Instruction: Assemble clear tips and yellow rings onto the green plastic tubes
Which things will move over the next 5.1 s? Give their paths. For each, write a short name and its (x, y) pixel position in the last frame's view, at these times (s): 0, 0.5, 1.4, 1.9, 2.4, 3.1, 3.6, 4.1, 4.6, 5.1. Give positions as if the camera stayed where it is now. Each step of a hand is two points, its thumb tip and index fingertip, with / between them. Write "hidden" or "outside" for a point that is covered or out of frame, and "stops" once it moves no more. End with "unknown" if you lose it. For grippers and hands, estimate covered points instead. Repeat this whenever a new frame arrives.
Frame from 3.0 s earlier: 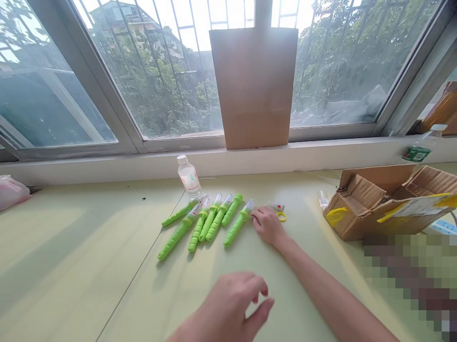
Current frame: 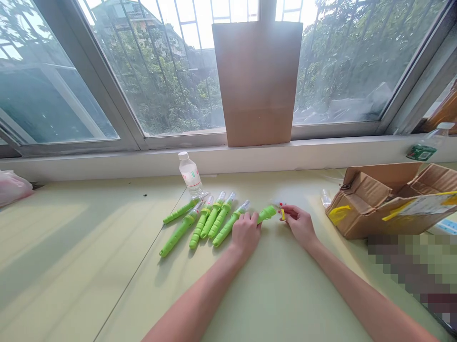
left hand: (258, 222)/(257, 220) (263, 224)/(262, 220) (260, 223)/(260, 219) (261, 223)/(261, 218) (262, 223)/(260, 219) (266, 224)/(261, 220) (269, 224)/(265, 219) (266, 224)/(264, 222) (268, 225)/(263, 223) (260, 222)/(259, 220)
right hand: (282, 211)/(281, 208) (283, 213)/(277, 211) (273, 218)/(277, 211) (273, 218)/(279, 214) (273, 218)/(281, 215) (272, 218)/(282, 214) (273, 215)/(285, 211) (273, 216)/(286, 213) (273, 215)/(285, 214) (270, 219)/(282, 212)

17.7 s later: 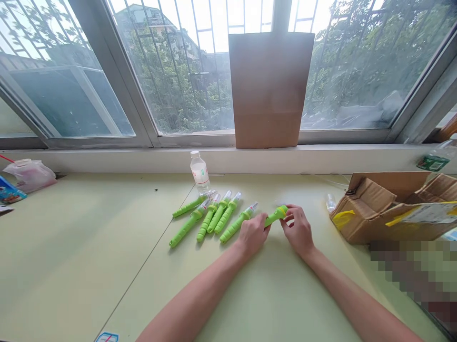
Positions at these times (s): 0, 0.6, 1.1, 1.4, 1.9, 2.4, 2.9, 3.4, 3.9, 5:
green plastic tube: (271, 218) (272, 217) (271, 217) (271, 217) (271, 216) (270, 216) (267, 214) (264, 210) (264, 210) (270, 217)
yellow ring: (283, 211) (283, 211) (283, 211) (282, 211) (281, 211) (280, 210) (275, 207) (271, 203) (271, 204) (279, 211)
left hand: (269, 223)/(267, 221) (274, 223)/(267, 221) (272, 222)/(266, 221) (272, 223)/(266, 219) (271, 222)/(268, 222) (272, 221)/(266, 225) (270, 216)/(264, 213) (265, 214)/(263, 211) (264, 215)/(262, 213) (269, 221)/(267, 218)
right hand: (282, 217)/(286, 218) (284, 216)/(287, 217) (282, 216)/(286, 216) (282, 215)/(286, 217) (282, 215)/(284, 215) (281, 215)/(283, 217) (280, 216)/(279, 214) (290, 210)/(292, 201) (286, 206)/(288, 198) (297, 196)/(291, 205)

